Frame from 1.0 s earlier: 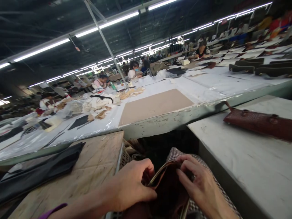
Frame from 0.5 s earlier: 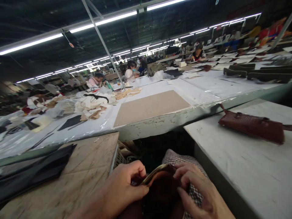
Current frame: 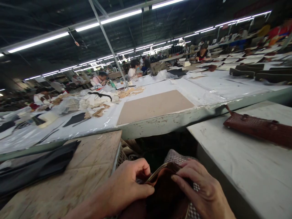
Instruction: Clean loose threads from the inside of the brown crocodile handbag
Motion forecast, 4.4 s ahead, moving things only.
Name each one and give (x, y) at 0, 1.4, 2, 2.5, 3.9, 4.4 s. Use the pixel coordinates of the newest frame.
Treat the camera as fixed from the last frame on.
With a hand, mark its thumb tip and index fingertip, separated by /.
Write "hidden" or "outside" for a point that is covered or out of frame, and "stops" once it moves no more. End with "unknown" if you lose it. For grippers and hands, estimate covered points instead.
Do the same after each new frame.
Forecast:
brown crocodile leather handbag: (164, 197) (167, 202) (175, 201) (181, 205) (186, 207) (185, 204)
left hand: (151, 191)/(147, 183) (161, 179)/(157, 185) (165, 179)/(163, 184) (164, 186)/(169, 193) (173, 181)/(174, 193) (176, 179)/(181, 186)
right hand: (177, 177)/(177, 179) (173, 172)/(178, 182) (186, 183)/(183, 185) (195, 199)/(194, 199) (199, 197)/(193, 192) (196, 192)/(196, 200)

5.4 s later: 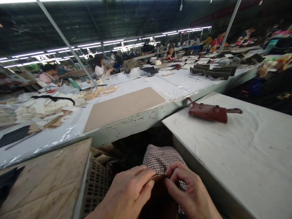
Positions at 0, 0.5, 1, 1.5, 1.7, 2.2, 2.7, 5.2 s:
brown crocodile leather handbag: (159, 201) (162, 201) (152, 215) outside outside outside outside (196, 190)
left hand: (150, 181)/(161, 180) (155, 182)/(156, 182) (151, 178)/(148, 184) outside outside outside (163, 201)/(159, 196) (152, 176)/(154, 180)
right hand: (167, 178)/(176, 191) (166, 176)/(176, 186) (163, 176)/(158, 173) (163, 179)/(158, 176) (162, 181)/(157, 179) (170, 189)/(166, 179) (164, 191)/(160, 190) (211, 166)/(202, 160)

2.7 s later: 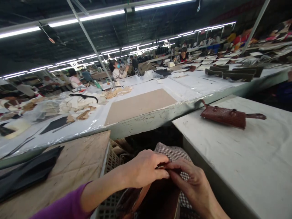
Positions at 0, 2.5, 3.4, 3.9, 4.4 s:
brown crocodile leather handbag: (157, 197) (197, 174) (174, 164) (177, 161) (180, 165)
left hand: (168, 178)/(165, 174) (160, 159)/(161, 162) (162, 152)/(165, 155) (166, 148)/(168, 153) (167, 147)/(170, 150)
right hand: (169, 171)/(166, 171) (212, 156)/(205, 151) (169, 152)/(164, 147) (172, 146)/(169, 149) (173, 147)/(173, 150)

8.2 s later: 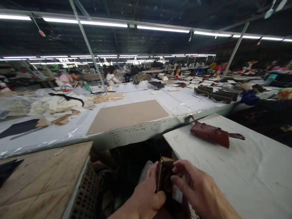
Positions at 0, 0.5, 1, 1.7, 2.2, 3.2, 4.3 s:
brown crocodile leather handbag: (170, 195) (168, 184) (167, 192) (171, 188) (168, 191) (172, 207) (170, 209)
left hand: (166, 199)/(161, 164) (166, 205)/(160, 166) (156, 193)/(162, 164) (156, 197)/(163, 164) (157, 195)/(166, 168) (160, 207)/(158, 192) (164, 204)/(159, 194)
right hand: (181, 180)/(180, 169) (176, 178)/(170, 164) (167, 173)/(165, 166) (172, 162)/(171, 166) (171, 163)/(170, 165) (181, 176)/(180, 177) (171, 189)/(175, 183)

